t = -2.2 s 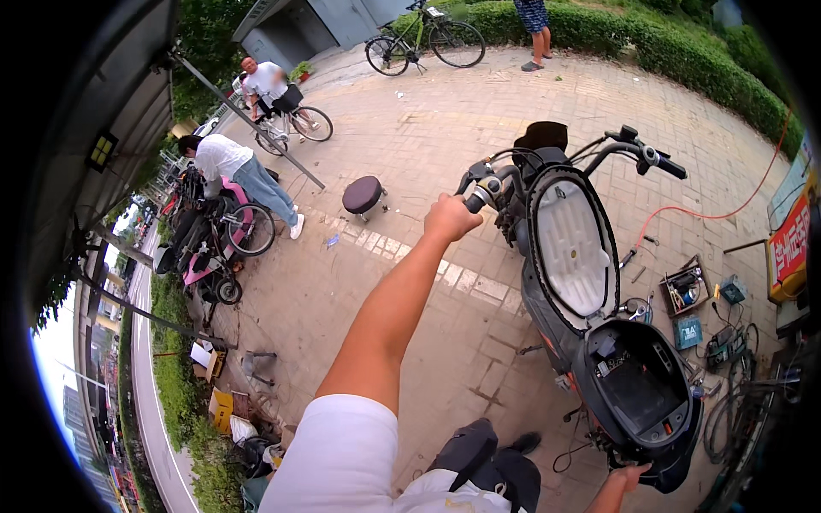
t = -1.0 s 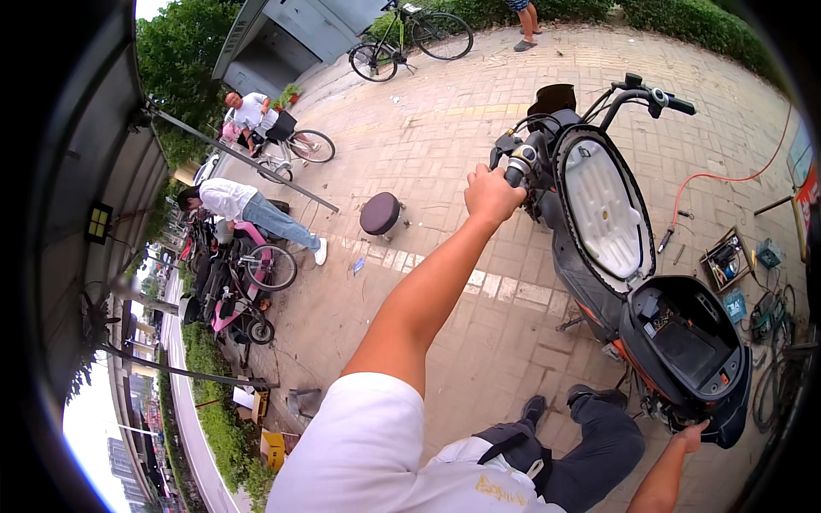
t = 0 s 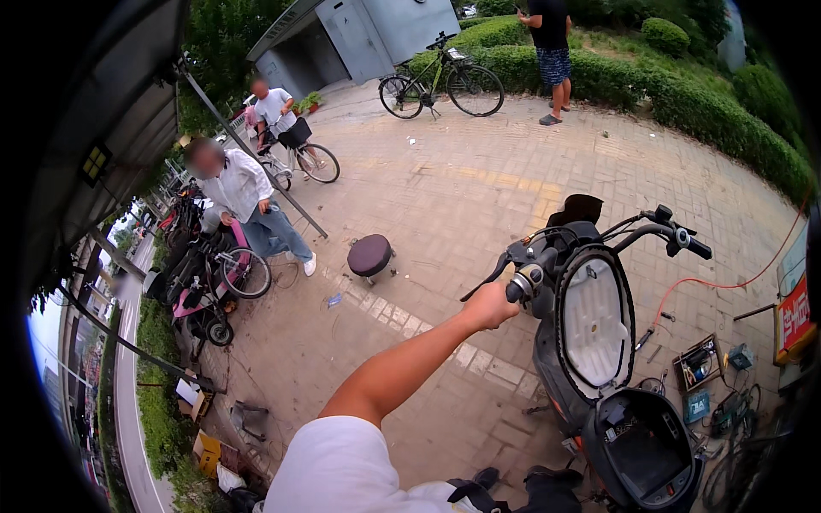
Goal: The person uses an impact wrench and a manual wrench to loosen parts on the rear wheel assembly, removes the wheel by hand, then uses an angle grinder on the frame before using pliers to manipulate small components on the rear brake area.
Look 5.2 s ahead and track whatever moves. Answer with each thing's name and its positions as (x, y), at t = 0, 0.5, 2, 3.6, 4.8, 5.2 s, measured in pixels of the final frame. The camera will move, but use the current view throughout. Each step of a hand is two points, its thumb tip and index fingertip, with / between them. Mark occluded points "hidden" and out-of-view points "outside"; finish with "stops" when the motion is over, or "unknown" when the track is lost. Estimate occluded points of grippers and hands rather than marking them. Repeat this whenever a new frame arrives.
black and orange electric scooter: (603, 378) (596, 383) (574, 476) stops
blue cordless impact wrench: hidden hidden (688, 470) (688, 470) (683, 464) (670, 473)
left hand: (512, 307)/(504, 302) (493, 300)/(485, 295) (663, 492)/(653, 471) outside outside/(614, 509) outside/(613, 512)
right hand: (649, 500)/(631, 505) outside unknown

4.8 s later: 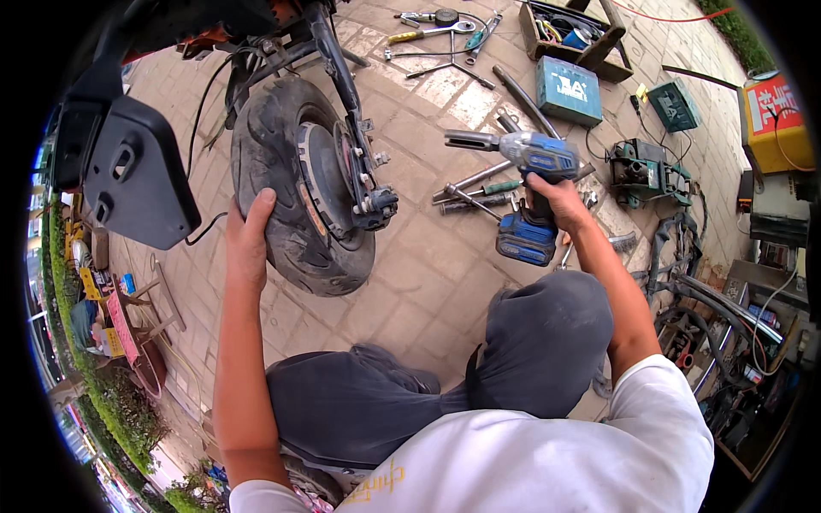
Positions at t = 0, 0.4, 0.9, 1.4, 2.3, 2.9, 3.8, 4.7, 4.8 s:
blue cordless impact wrench: (534, 186) (490, 188) (479, 176) (481, 181) (482, 182) (481, 176) (513, 169) (484, 181) (477, 175)
right hand: (527, 177)/(530, 178) (486, 177)/(482, 176) (475, 163)/(464, 157) (472, 167)/(470, 165) (475, 167)/(466, 166) (473, 166)/(464, 157) (504, 154)/(506, 154) (480, 170)/(469, 165) (474, 168)/(464, 160)

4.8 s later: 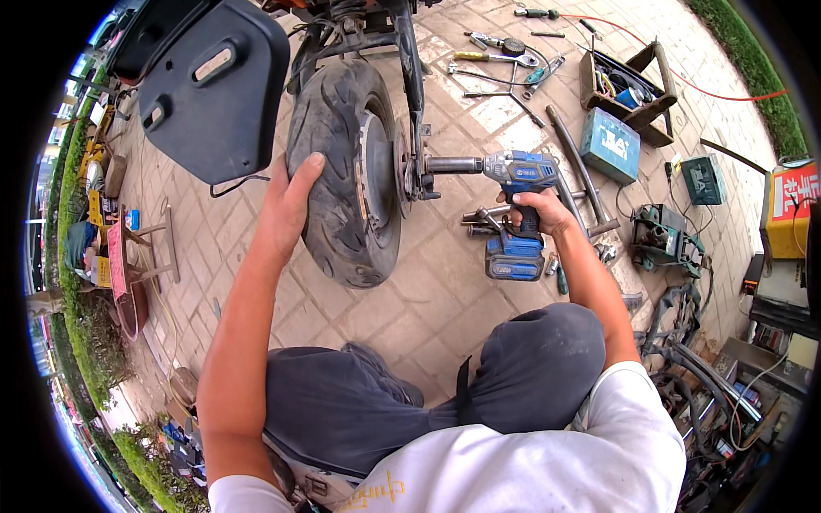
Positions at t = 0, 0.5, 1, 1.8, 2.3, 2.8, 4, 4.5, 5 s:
blue cordless impact wrench: (520, 205) (527, 210) (549, 218) (550, 239) stops
Y-shaped socket wrench: (511, 94) (511, 94) (511, 94) (511, 94) (511, 94) (511, 94) (551, 141) (545, 125) (506, 150)
right hand: (516, 198)/(507, 188) (523, 196)/(517, 188) (545, 200)/(539, 198) (425, 142)/(430, 155) (422, 140)/(424, 150) (543, 129)/(543, 129) (560, 143)/(548, 150) (534, 118)/(537, 131) (492, 142)/(499, 156)

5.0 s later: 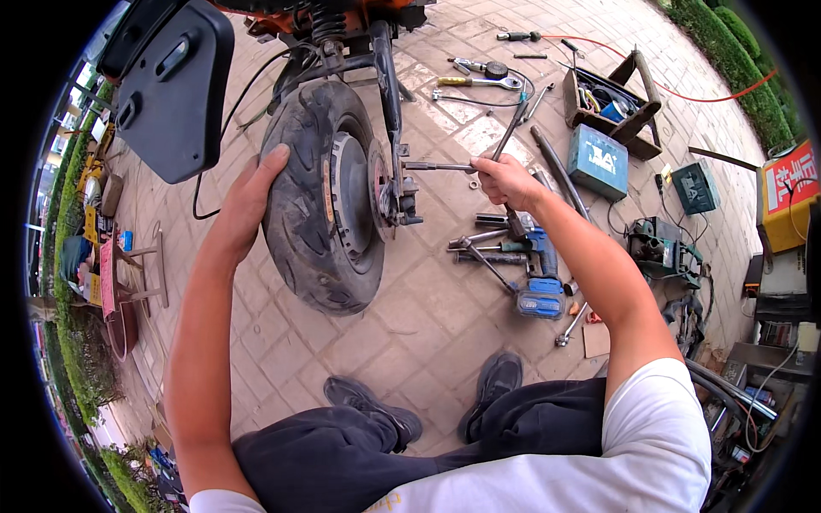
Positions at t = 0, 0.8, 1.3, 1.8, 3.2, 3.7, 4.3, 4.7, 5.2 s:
scooter wheel with hub motor: (325, 198) (325, 198) (325, 198) (325, 198) (325, 198) (325, 198) (325, 198) (325, 198) (343, 207)
Y-shaped socket wrench: (488, 168) (486, 166) (500, 152) (485, 158) (513, 168) stops
left hand: (280, 145)/(293, 154) (282, 143)/(295, 152) (296, 147)/(295, 144) (294, 146)/(296, 149) (278, 149)/(291, 159) (276, 148)/(289, 159) (332, 265)/(344, 269) (336, 254)/(350, 253) (342, 260)/(356, 259)
right hand: (473, 160)/(481, 174) (479, 169)/(468, 159) (487, 168)/(483, 151) (492, 166)/(492, 161) (411, 166)/(410, 174) (445, 169)/(451, 169) (431, 256)/(431, 259) (491, 245)/(483, 245) (426, 262)/(416, 262)

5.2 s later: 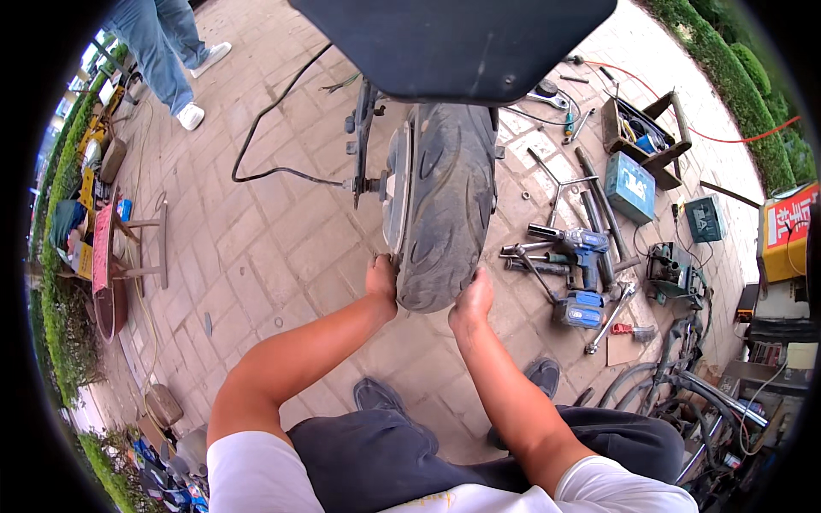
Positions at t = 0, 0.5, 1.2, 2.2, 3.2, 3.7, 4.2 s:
scooter wheel with hub motor: (440, 199) (431, 194) (436, 186) (444, 259) (379, 306) (336, 283) (296, 178)
left hand: (387, 256)/(399, 256) (385, 244)/(392, 242) (409, 250)/(434, 252) (384, 259)/(379, 256) (319, 389)/(281, 306) (336, 367)/(280, 297) (320, 210)/(274, 149)
right hand: (483, 266)/(470, 265) (425, 220)/(465, 194) (457, 97)/(475, 97) (426, 262)/(495, 210) (423, 323)/(385, 240) (277, 277)/(324, 227) (274, 127)/(289, 140)

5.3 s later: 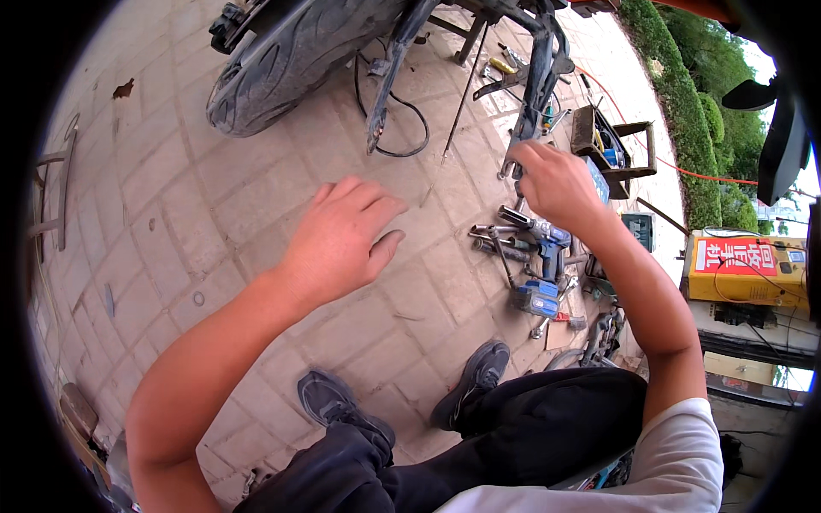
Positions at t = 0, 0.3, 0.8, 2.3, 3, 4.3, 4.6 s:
left hand: (390, 240)/(398, 211) (396, 268)/(400, 239) (441, 225)/(434, 184) outside outside outside outside
right hand: (529, 172)/(517, 160) (551, 118)/(537, 103) (599, 308)/(598, 295) unknown

